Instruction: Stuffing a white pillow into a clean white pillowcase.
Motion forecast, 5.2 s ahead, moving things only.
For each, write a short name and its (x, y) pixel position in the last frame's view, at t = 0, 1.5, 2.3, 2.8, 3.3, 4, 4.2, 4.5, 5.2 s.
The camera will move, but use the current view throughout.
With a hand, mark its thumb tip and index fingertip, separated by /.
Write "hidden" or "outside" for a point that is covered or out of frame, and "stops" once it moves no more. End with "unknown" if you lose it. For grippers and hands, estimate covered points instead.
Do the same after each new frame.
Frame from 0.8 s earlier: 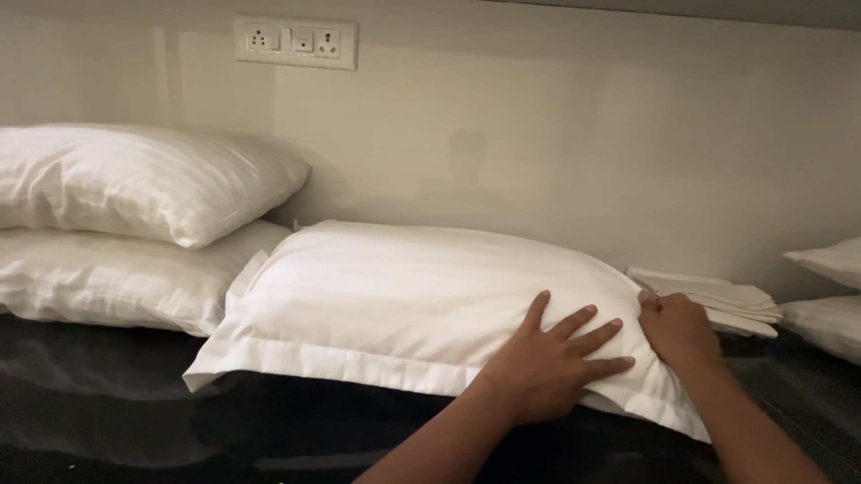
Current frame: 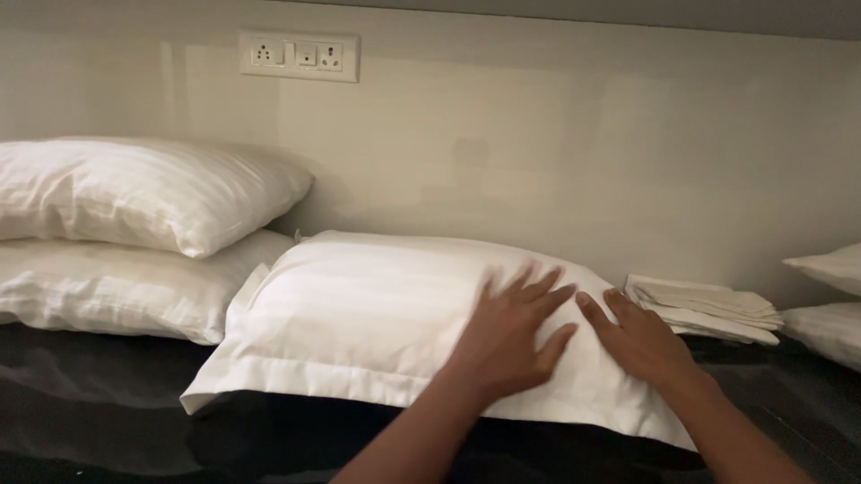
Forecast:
white pillow in a flanged pillowcase: (437, 323) (473, 330) (480, 337) (480, 335) (482, 340) (480, 339) (485, 337) stops
left hand: (569, 339)/(568, 300) (303, 304)/(309, 316) (339, 262)/(348, 259) (305, 271)/(297, 269) (366, 239)/(374, 213) (355, 263)/(347, 266) (353, 262)/(339, 254) (507, 315)/(507, 267) (373, 282)/(351, 260)
right hand: (584, 301)/(609, 293) (648, 300)/(691, 337) (582, 304)/(594, 279) (585, 304)/(597, 283) (582, 304)/(593, 284) (578, 304)/(595, 281) (576, 306)/(600, 277) (512, 313)/(522, 267) (646, 308)/(670, 299)

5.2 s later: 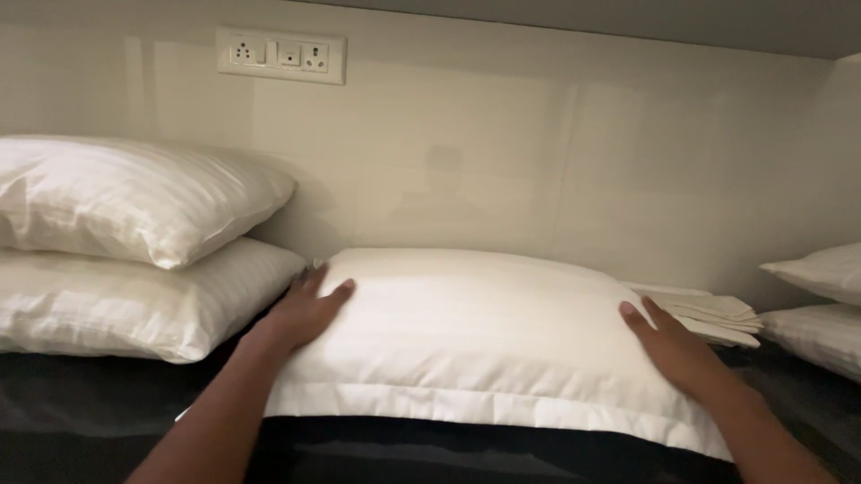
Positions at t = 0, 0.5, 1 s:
left hand: (353, 288)/(328, 265) (335, 288)/(322, 265) (353, 286)/(335, 267)
right hand: (627, 309)/(647, 300) (636, 306)/(667, 303) (642, 303)/(681, 322)

